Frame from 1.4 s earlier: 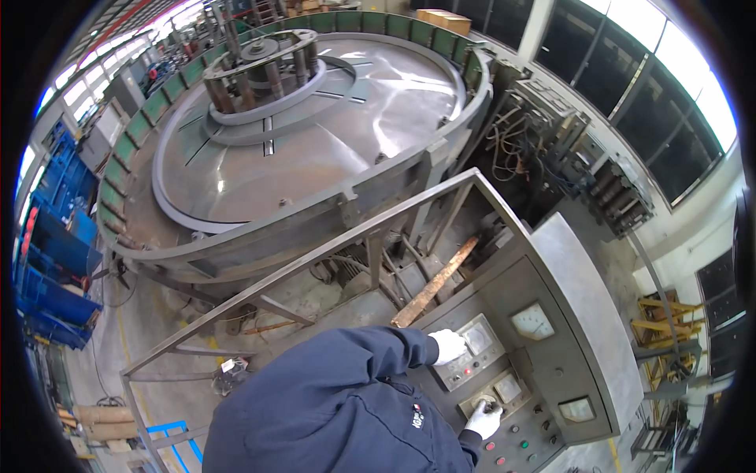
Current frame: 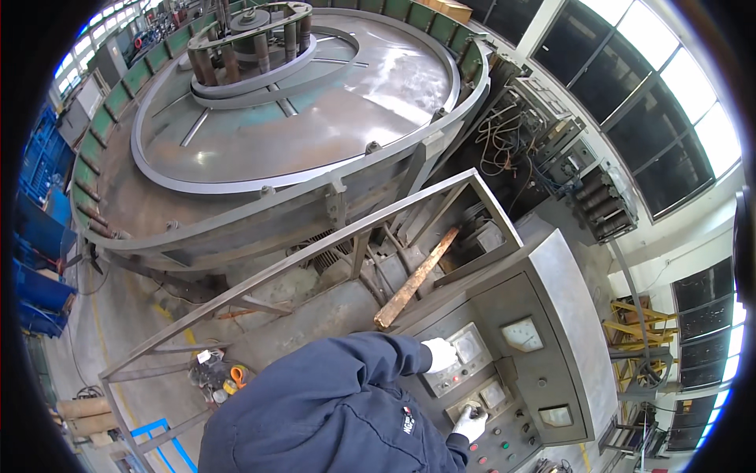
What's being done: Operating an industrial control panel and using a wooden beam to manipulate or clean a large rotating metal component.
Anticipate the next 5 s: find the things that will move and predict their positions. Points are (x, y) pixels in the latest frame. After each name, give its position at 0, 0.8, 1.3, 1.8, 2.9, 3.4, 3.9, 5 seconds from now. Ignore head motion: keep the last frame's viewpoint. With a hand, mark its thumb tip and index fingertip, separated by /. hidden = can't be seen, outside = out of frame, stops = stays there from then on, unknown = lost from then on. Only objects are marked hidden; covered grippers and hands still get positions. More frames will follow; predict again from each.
long wooden beam: (418, 277) (418, 277) (418, 277) (418, 277) (417, 278) (406, 281) (320, 360) (183, 232)
left hand: (448, 364)/(445, 363) (450, 366)/(445, 363) (446, 362)/(443, 360) (434, 354)/(439, 344) (393, 318)/(376, 297) (390, 314)/(378, 303) (259, 439)/(247, 401) unknown
right hand: (469, 409)/(478, 411) (468, 413)/(478, 413) (468, 408)/(477, 409) (476, 407)/(487, 413) (470, 426)/(483, 427) (474, 426)/(491, 422) (370, 333)/(351, 334) (89, 336)/(88, 335)

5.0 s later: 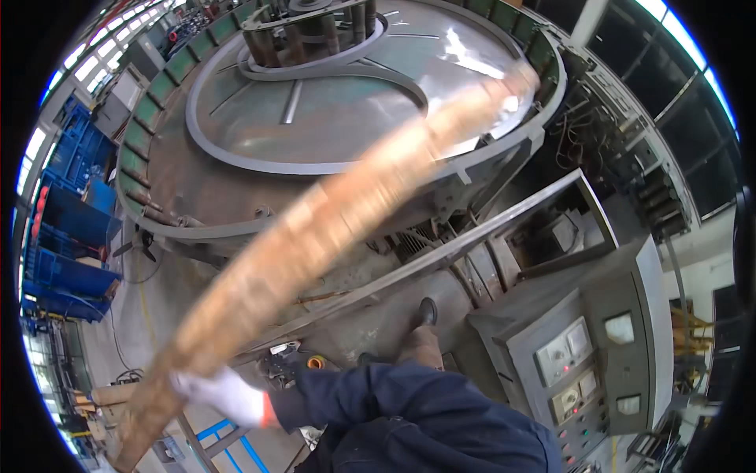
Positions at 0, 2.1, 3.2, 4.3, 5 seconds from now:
long wooden beam: (325, 225) (466, 189) (476, 263) (496, 253) (496, 253)
right hand: (182, 371)/(174, 364) (464, 185)/(453, 184) (442, 299)/(437, 298) (559, 399)/(568, 400) (563, 400)/(571, 398)

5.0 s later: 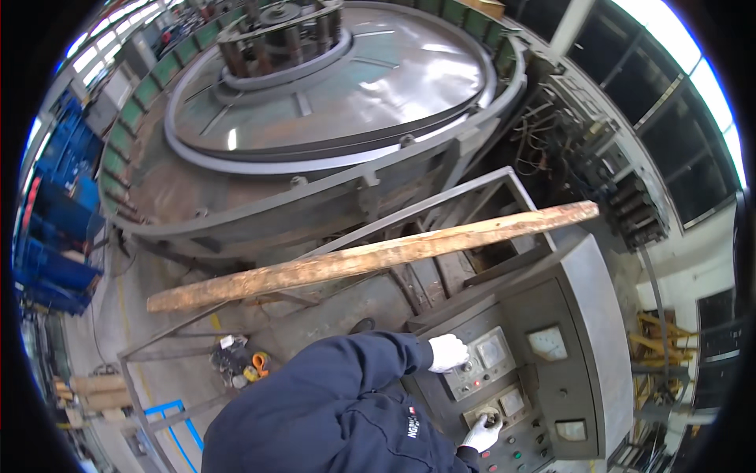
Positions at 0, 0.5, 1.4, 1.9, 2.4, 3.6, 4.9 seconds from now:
long wooden beam: (376, 255) (376, 255) (376, 255) (376, 255) (376, 255) (376, 255) (313, 287)
left hand: (451, 370)/(459, 360) (458, 373)/(465, 364) (464, 369)/(461, 365) (464, 368)/(461, 364) (464, 367)/(460, 363) (468, 366)/(462, 364) (251, 321)/(245, 288)
right hand: (487, 417)/(498, 416) (488, 417)/(499, 416) (485, 416)/(496, 416) (484, 416)/(495, 416) (484, 417)/(495, 416) (486, 416)/(497, 416) (375, 263)/(368, 257)

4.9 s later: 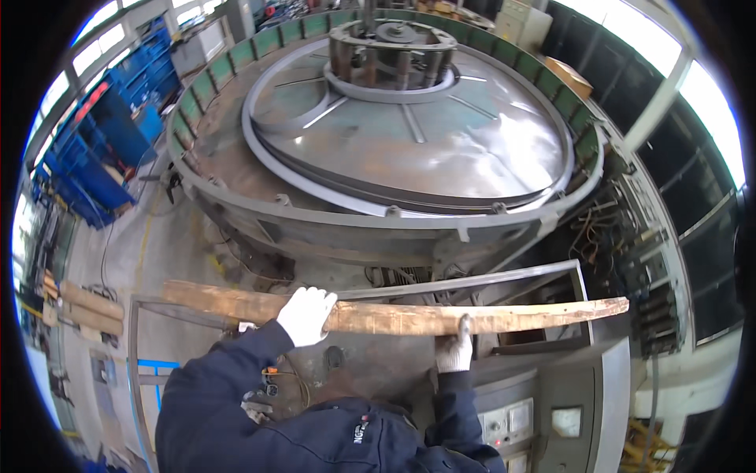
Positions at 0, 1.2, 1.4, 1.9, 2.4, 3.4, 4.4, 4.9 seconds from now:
long wooden beam: (396, 319) (345, 107) (366, 178) (383, 179) (466, 163) (463, 164) (434, 317) (434, 308)
left hand: (322, 331)/(329, 298) (159, 174)/(175, 132) (294, 214)/(291, 193) (316, 238)/(303, 224) (437, 183)/(435, 186) (359, 256)/(354, 240) (306, 343)/(313, 300) (272, 322)/(280, 293)
right hand: (463, 316)/(453, 308) (335, 132)/(333, 125) (398, 160)/(392, 162) (374, 192)/(365, 197) (456, 170)/(449, 174) (448, 176)/(435, 177) (440, 311)/(439, 310) (400, 310)/(395, 308)

